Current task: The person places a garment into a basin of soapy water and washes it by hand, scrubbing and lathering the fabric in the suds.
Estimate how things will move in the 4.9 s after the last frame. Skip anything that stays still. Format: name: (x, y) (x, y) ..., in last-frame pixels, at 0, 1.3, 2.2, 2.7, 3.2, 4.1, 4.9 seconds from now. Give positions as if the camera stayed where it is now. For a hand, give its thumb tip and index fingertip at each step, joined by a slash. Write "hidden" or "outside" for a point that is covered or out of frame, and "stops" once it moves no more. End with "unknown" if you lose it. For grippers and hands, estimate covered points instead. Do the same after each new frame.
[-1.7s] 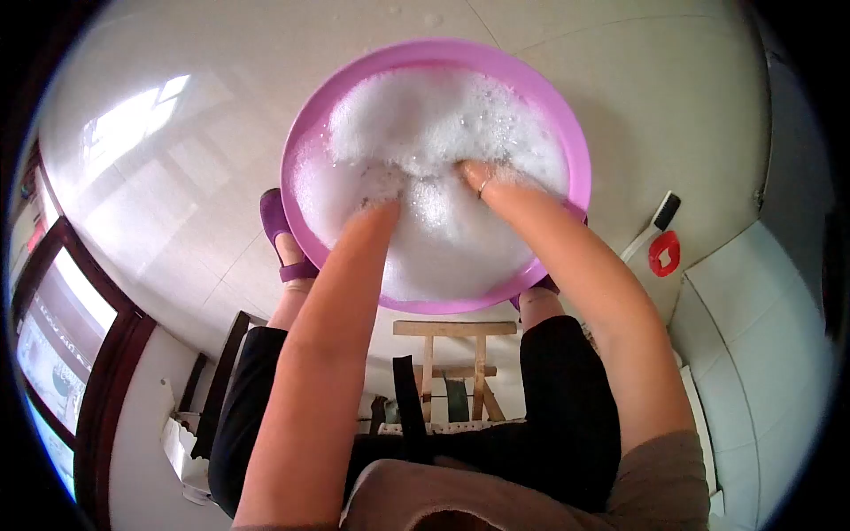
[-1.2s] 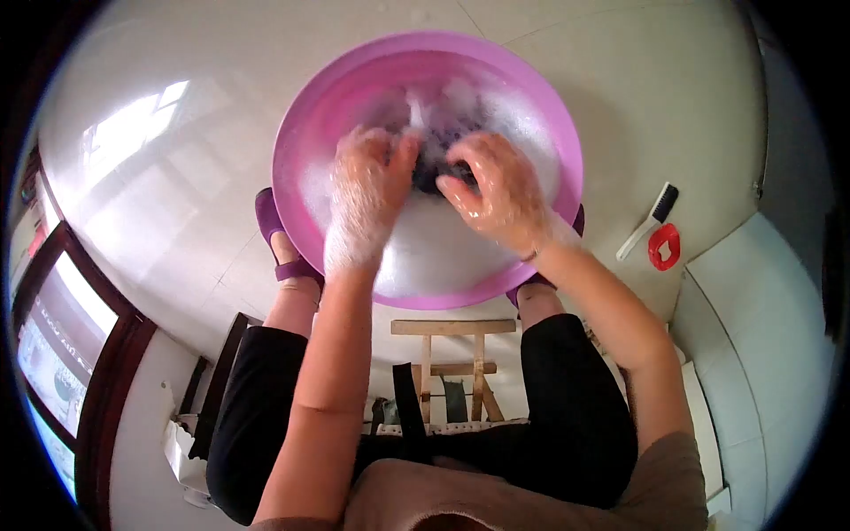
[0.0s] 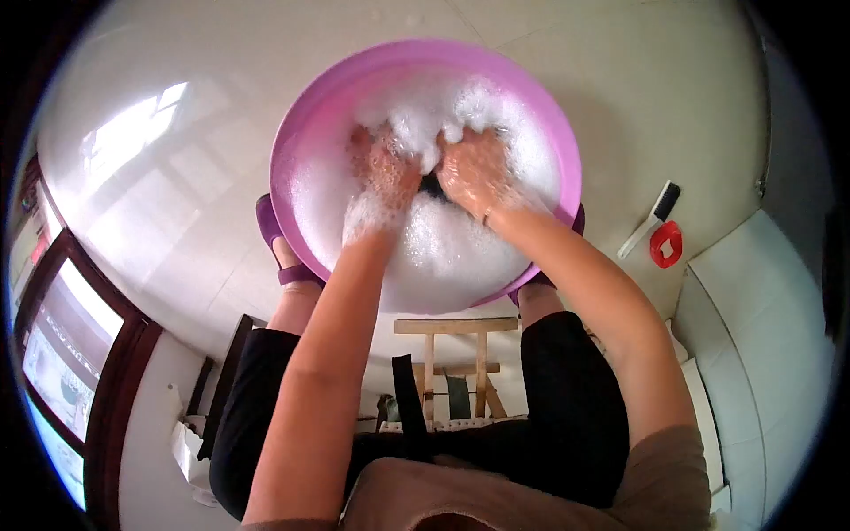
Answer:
blue garment: (430, 181) hidden hidden (415, 150) (425, 196) (451, 327) (415, 326)
left hand: (411, 147)/(385, 117) (402, 136)/(387, 129) (400, 136)/(381, 129) (398, 168)/(374, 135) (403, 150)/(386, 131) (423, 353)/(444, 327) (428, 337)/(412, 304)
right hand: (449, 164)/(436, 134) (445, 137)/(444, 115) (455, 148)/(454, 122) (455, 189)/(446, 138) (457, 143)/(465, 136) (458, 283)/(487, 254) (432, 352)/(473, 295)

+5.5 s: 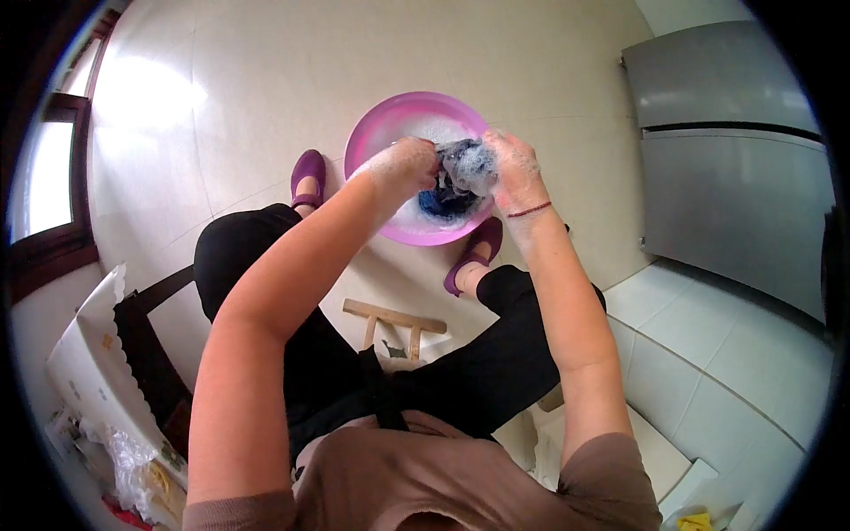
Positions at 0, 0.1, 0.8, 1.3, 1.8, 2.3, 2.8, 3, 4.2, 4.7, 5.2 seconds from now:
blue garment: (458, 179) (457, 175) (449, 168) (432, 153) (472, 155) (474, 159) (461, 167) (448, 146) (414, 154) (434, 148) (426, 147)
left hand: (422, 183)/(434, 172) (455, 178)/(453, 162) (454, 141)/(461, 144) (465, 171)/(464, 151) (426, 193)/(417, 189) (432, 154)/(434, 134) (460, 129)/(457, 125) (435, 116)/(430, 115) (393, 127)/(398, 130) (409, 150)/(411, 140) (394, 129)/(392, 120)
right hand: (485, 135)/(478, 133) (481, 133)/(480, 132) (473, 182)/(471, 175) (471, 137)/(454, 142) (521, 133)/(512, 126) (515, 139)/(490, 118) (471, 177)/(475, 164) (476, 146)/(465, 137) (437, 145)/(438, 149) (458, 118)/(453, 121) (455, 155)/(451, 150)

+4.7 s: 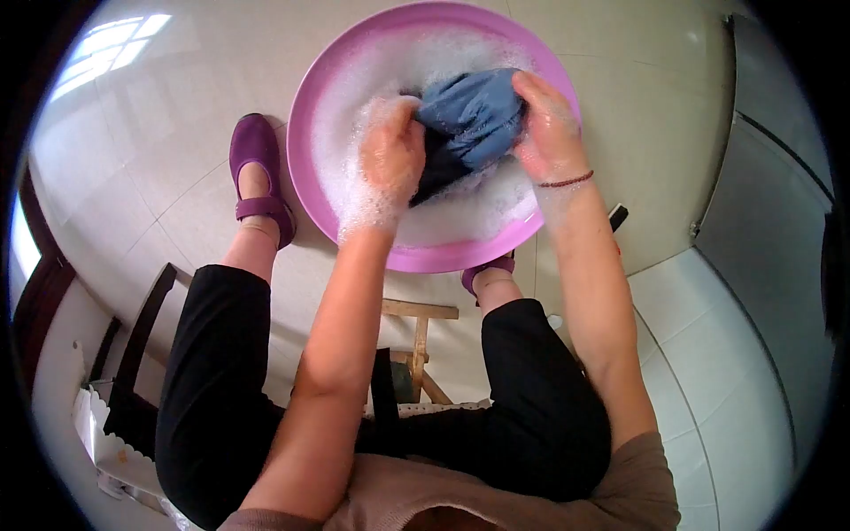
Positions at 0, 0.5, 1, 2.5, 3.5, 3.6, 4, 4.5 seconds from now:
blue garment: (462, 127) (446, 122) (473, 130) (433, 121) (429, 146) (435, 150) (424, 119) (422, 153)
left hand: (413, 127)/(417, 105) (380, 91)/(376, 67) (415, 118)/(411, 120) (394, 95)/(421, 99) (393, 104)/(368, 101) (383, 105)/(364, 105) (388, 99)/(407, 100) (405, 99)/(418, 95)
right hand: (519, 74)/(504, 71) (501, 140)/(493, 126) (532, 96)/(515, 91) (419, 171)/(409, 146) (443, 122)/(445, 118) (440, 123)/(440, 120) (393, 192)/(388, 168) (416, 125)/(418, 119)

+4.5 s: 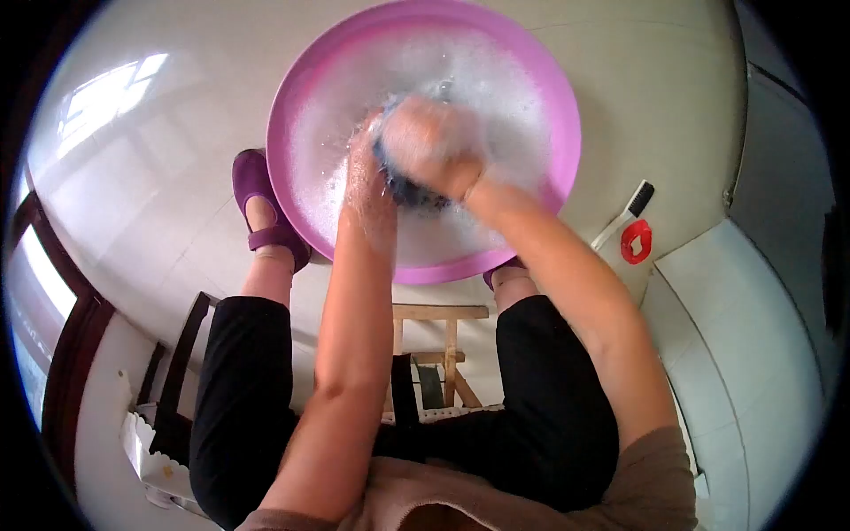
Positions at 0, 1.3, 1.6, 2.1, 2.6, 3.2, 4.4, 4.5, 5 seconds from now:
blue garment: (406, 166) (419, 116) (414, 125) (401, 128) (418, 101) (418, 128) (412, 141) (405, 138) (420, 118)
left hand: (377, 114)/(393, 105) (379, 112)/(398, 108) (389, 104)/(373, 103) (363, 120)/(390, 116) (369, 105)/(391, 98) (378, 85)/(392, 86) (360, 111)/(369, 107) (363, 107)/(377, 101) (392, 114)/(415, 108)
right hand: (393, 139)/(395, 132) (372, 169)/(385, 166) (447, 111)/(452, 106) (365, 221)/(353, 206) (379, 166)/(381, 156) (421, 141)/(419, 137) (434, 130)/(431, 120) (391, 173)/(382, 150) (384, 182)/(385, 172)

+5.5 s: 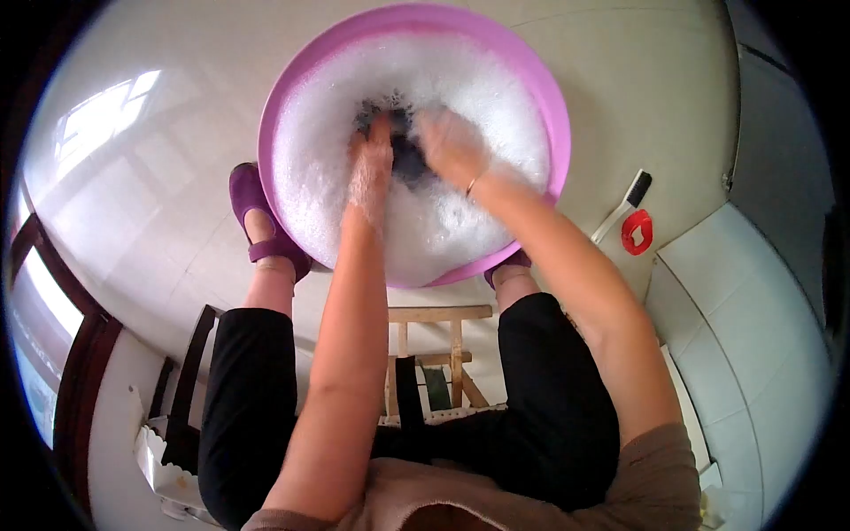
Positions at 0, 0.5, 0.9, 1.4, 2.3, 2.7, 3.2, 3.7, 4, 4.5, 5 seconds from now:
blue garment: (404, 143) (386, 129) (401, 138) (404, 133) (401, 151) (453, 146) (402, 134) (428, 145) (423, 147) (401, 127) (419, 155)
left hand: (387, 115)/(367, 124) (367, 116)/(389, 105) (356, 122)/(369, 110) (427, 167)/(418, 158) (377, 168)/(378, 148) (363, 168)/(352, 160) (399, 189)/(381, 113) (348, 124)/(335, 119) (360, 167)/(356, 136) (344, 101)/(365, 91) (385, 131)/(416, 119)
right hand: (423, 125)/(425, 112) (386, 165)/(372, 148) (417, 128)/(410, 112) (426, 139)/(427, 122) (440, 233)/(461, 213) (544, 123)/(526, 77) (457, 198)/(434, 129) (522, 152)/(504, 120) (487, 135)/(459, 109) (444, 124)/(447, 123) (398, 127)/(416, 98)

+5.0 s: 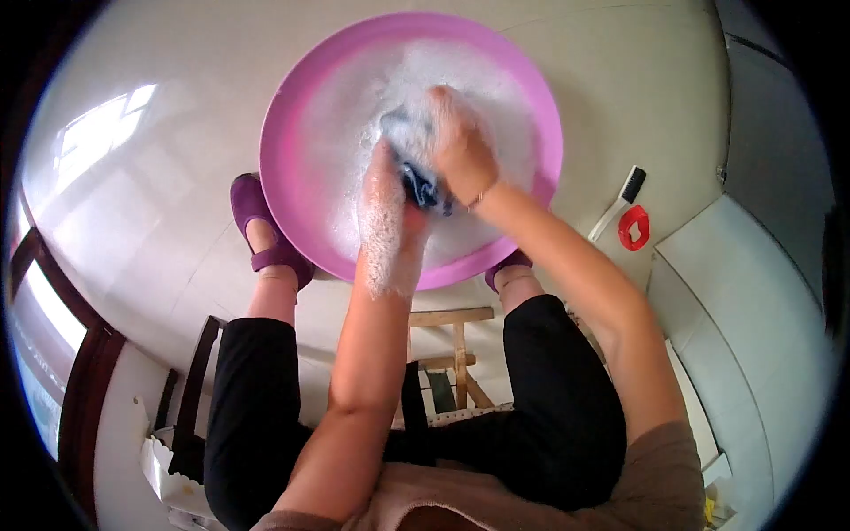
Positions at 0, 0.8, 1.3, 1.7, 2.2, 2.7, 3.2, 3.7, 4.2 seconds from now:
blue garment: (416, 159) (397, 143) (409, 168) (414, 148) (398, 158) (403, 146) (402, 153) (404, 156) (458, 140)
left hand: (382, 137)/(411, 125) (346, 115)/(372, 120) (371, 129)/(401, 126) (370, 124)/(390, 123) (351, 132)/(387, 119) (364, 122)/(389, 122) (355, 127)/(370, 118) (377, 120)/(398, 126) (422, 149)/(416, 106)
right hand: (395, 133)/(411, 104) (431, 147)/(433, 138) (395, 149)/(410, 133) (448, 91)/(454, 82) (375, 208)/(383, 178) (369, 196)/(381, 184) (432, 124)/(436, 121) (404, 147)/(421, 139) (463, 171)/(449, 108)

